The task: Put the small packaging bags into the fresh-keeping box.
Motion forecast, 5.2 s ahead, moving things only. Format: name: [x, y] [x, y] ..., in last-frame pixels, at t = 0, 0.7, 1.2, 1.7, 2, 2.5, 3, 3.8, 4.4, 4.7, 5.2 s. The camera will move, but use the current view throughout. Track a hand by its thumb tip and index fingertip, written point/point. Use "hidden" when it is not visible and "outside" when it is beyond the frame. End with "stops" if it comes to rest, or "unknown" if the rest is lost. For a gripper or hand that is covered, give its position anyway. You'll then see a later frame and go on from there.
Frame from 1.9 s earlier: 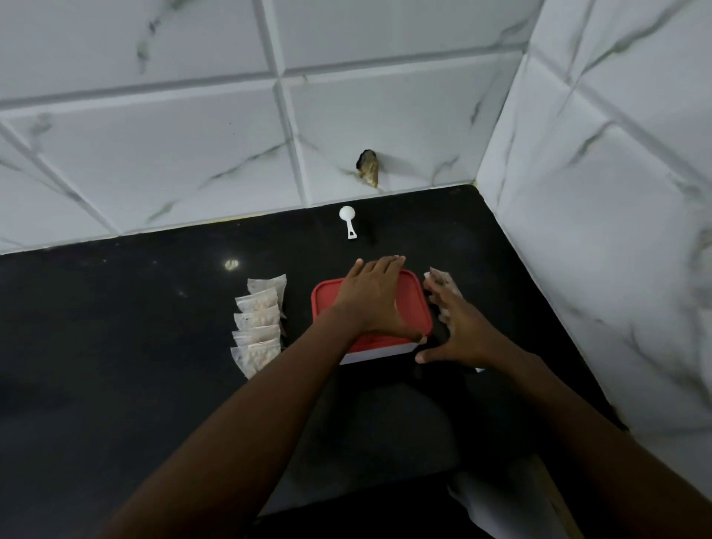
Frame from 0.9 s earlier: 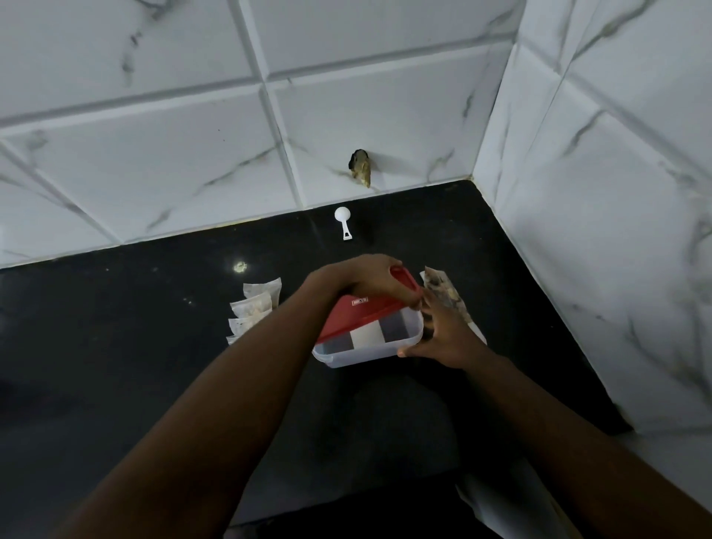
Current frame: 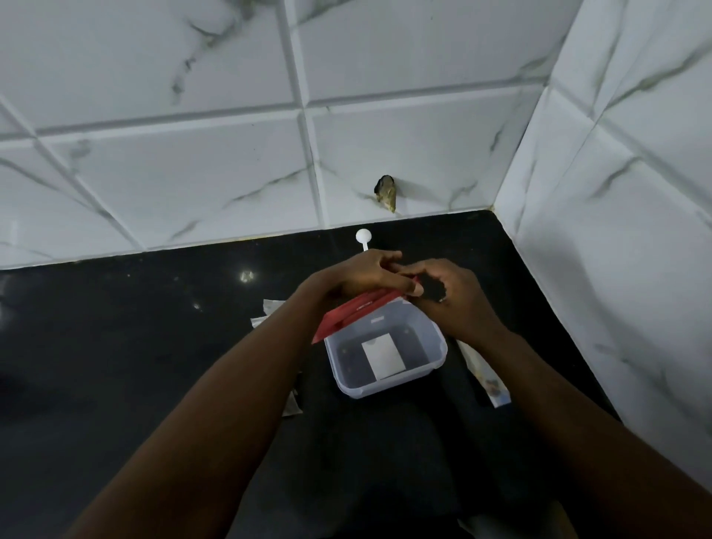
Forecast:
red plastic lid: [362, 308] [355, 252] [359, 290] stops
long clear bag of nuts: [481, 369] [481, 369] [481, 369] [481, 369] [481, 369] [481, 369] [481, 369] [487, 353] [490, 344] [490, 299] [380, 318]
left hand: [419, 292]/[404, 261] [306, 249]/[310, 244] [307, 296]/[314, 298] [310, 289]/[317, 296] [331, 307]/[326, 315] [329, 319]/[333, 321] [330, 321]/[333, 322] [465, 315]/[482, 310] [453, 324]/[475, 312] [443, 291]/[457, 275] [345, 323]/[351, 308]
right hand: [401, 294]/[401, 266] [396, 238]/[401, 228] [399, 283]/[398, 273] [404, 273]/[406, 268] [407, 284]/[401, 284] [419, 309]/[412, 306] [418, 314]/[415, 307] [487, 352]/[496, 350] [493, 358]/[498, 360] [505, 308]/[509, 302] [414, 308]/[420, 303]

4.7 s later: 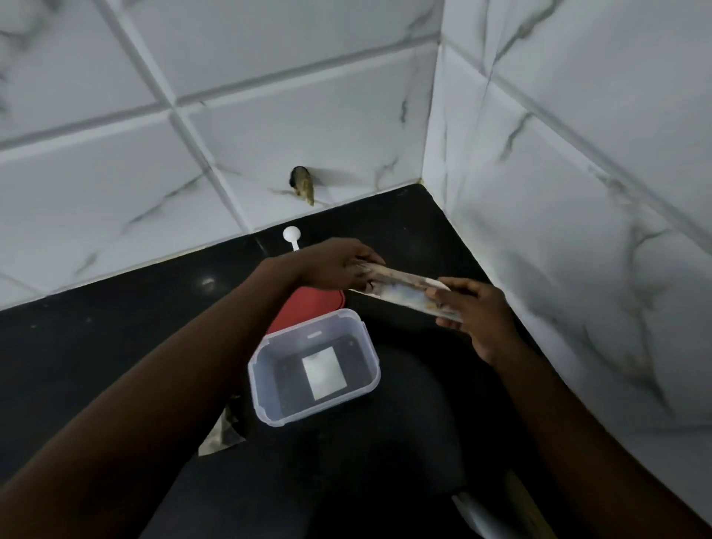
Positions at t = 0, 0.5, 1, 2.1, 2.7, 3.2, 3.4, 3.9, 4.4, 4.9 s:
long clear bag of nuts: [403, 291] [281, 339] [282, 349] [284, 359] [290, 361] [232, 394] stops
small clear bag of nuts: [222, 433] [222, 433] [222, 433] [222, 433] [222, 433] [222, 433] [222, 433] [222, 433] [196, 433] [192, 362]
left hand: [365, 286]/[380, 264] [263, 342]/[269, 324] [278, 349]/[277, 340] [298, 364]/[293, 346] [279, 354]/[280, 336] [266, 345]/[259, 328] [205, 338]/[201, 325] [172, 420]/[164, 402] [174, 424]/[180, 413] [166, 357]/[170, 349]
right hand: [429, 292]/[435, 284] [335, 311]/[342, 303] [340, 336]/[327, 322] [328, 363]/[324, 353] [316, 378]/[321, 374] [307, 337]/[297, 332] [263, 334]/[255, 329] [196, 410]/[195, 386] [198, 417]/[201, 395] [211, 349]/[205, 344]

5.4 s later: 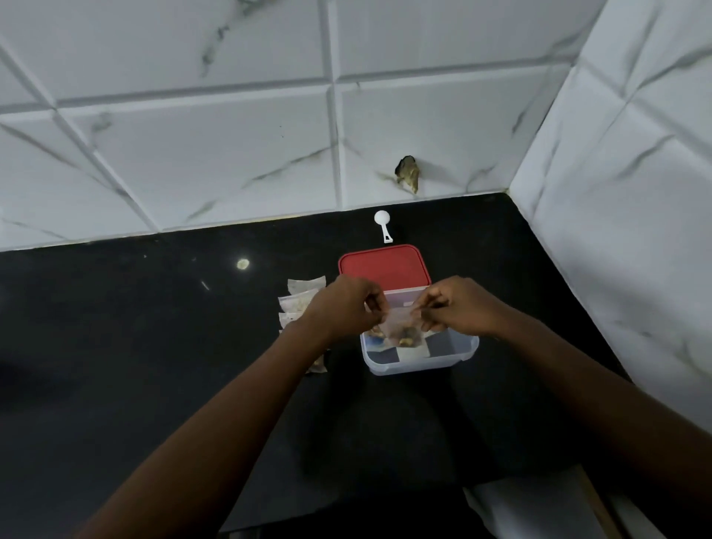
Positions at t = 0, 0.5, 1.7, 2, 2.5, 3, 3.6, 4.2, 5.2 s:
small clear bag of nuts: [400, 327] [390, 343] stops
small clear bag of nuts: [316, 361] [316, 361] [298, 335] [338, 294] [441, 311] [436, 328] [427, 329] stops
small clear bag of nuts: [289, 320] [289, 320] [289, 320] [289, 320] [289, 320] [289, 320] [289, 320] [302, 335] [445, 325]
left hand: [376, 315]/[382, 312] [372, 321]/[378, 317] [285, 326]/[292, 325] [325, 278]/[329, 279] [422, 305]/[424, 307] [417, 319]/[413, 310] [331, 294]/[336, 291] [288, 325]/[296, 318] [432, 315]/[432, 310]
right hand: [424, 315]/[416, 311] [410, 332]/[398, 326] [317, 314]/[314, 312] [356, 274]/[356, 274] [450, 298]/[442, 296] [435, 308]/[435, 308] [367, 286]/[358, 284] [310, 314]/[310, 308] [458, 314]/[452, 308]

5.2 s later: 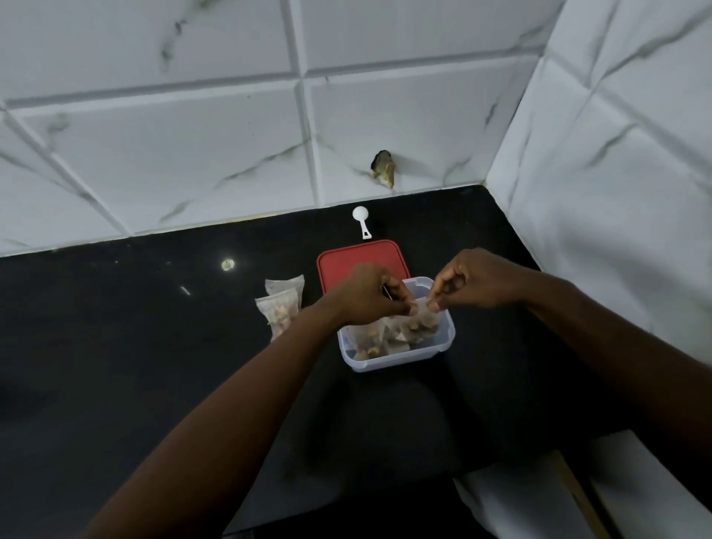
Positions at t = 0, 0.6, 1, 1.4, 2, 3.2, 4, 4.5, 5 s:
small clear bag of nuts: [421, 320] [419, 330] [417, 337] stops
small clear bag of nuts: [279, 311] [279, 311] [279, 311] [279, 311] [277, 311] [372, 342] stops
small clear bag of nuts: [286, 286] [286, 286] [286, 286] [286, 286] [286, 286] [286, 286] [286, 286] [286, 286] [289, 303]
left hand: [408, 310]/[408, 305] [405, 324]/[406, 316] [358, 298]/[359, 294] [278, 304]/[278, 287] [267, 299]/[271, 300] [346, 332]/[352, 329] [350, 325]/[355, 319] [282, 285]/[284, 276] [274, 284]/[279, 280]
right hand: [433, 308]/[428, 303] [428, 321]/[423, 306] [370, 295]/[371, 292] [296, 295]/[293, 275] [284, 295]/[282, 296] [382, 332]/[375, 329] [376, 324]/[370, 318] [308, 278]/[302, 270] [296, 281]/[292, 284]

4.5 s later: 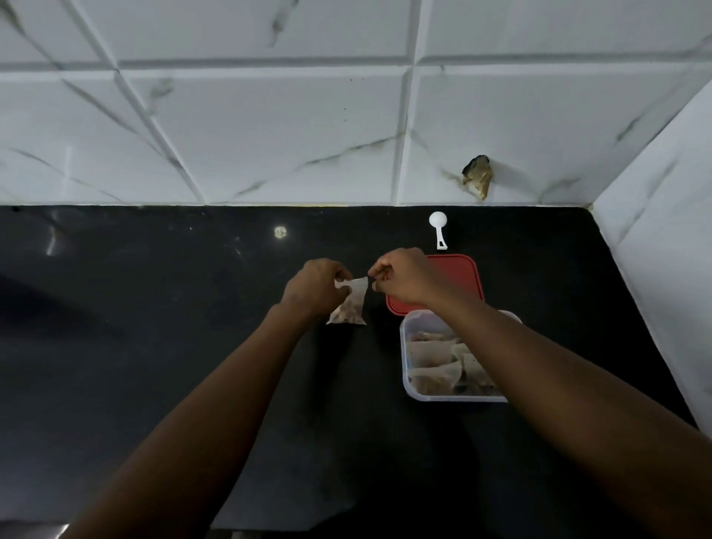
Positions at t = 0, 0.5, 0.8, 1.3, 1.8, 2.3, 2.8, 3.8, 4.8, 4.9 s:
red plastic lid: [443, 279] [443, 279] [443, 279] [443, 279] [443, 279] [443, 279] [443, 279] [435, 283] [475, 340] [474, 346]
small clear bag of nuts: [349, 302] [347, 302] [351, 299] [435, 285] [487, 359] [471, 369] [462, 366] [457, 381] hidden hidden
left hand: [347, 287]/[350, 278] [337, 282]/[342, 278] [340, 277]/[344, 278] [419, 267]/[426, 264] [467, 337]/[473, 336] [454, 364]/[461, 362] [453, 357]/[458, 355] [395, 276]/[394, 280] [413, 350]/[413, 332] [416, 354]/[414, 336]
right hand: [377, 286]/[371, 276] [360, 284]/[355, 285] [365, 280]/[359, 281] [448, 269]/[443, 266] [501, 345]/[494, 339] [488, 367]/[477, 361] [480, 375]/[469, 360] [476, 273]/[478, 282] [538, 352]/[544, 327] [536, 360]/[543, 334]

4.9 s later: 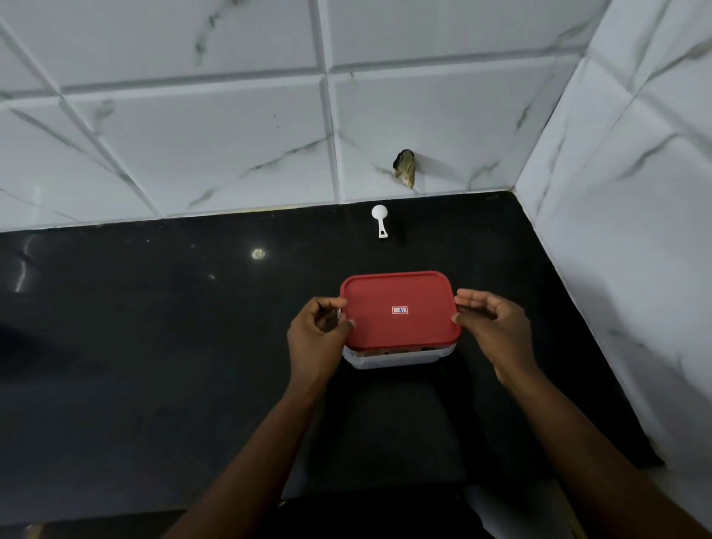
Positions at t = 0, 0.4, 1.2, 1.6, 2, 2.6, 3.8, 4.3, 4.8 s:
red plastic lid: [399, 310] [400, 314] [396, 316] [397, 316] [396, 317] [398, 316] [397, 318] [342, 277] [316, 222]
clear plastic box: [399, 356] [399, 356] [399, 356] [399, 356] [399, 356] [399, 356] hidden [343, 310] [314, 249]
left hand: [348, 322]/[343, 305] [342, 319]/[339, 309] [340, 323]/[343, 310] [339, 325]/[341, 304] [341, 330]/[340, 304] [386, 305]/[370, 277] [341, 320]/[336, 303] [291, 280]/[289, 267] [273, 226]/[274, 219]
right hand: [455, 316]/[459, 293] [451, 321]/[456, 296] [452, 321]/[454, 298] [451, 322]/[454, 294] [451, 331]/[456, 295] [404, 299]/[422, 266] [450, 303]/[438, 292] [386, 265]/[382, 256] [356, 213]/[354, 208]

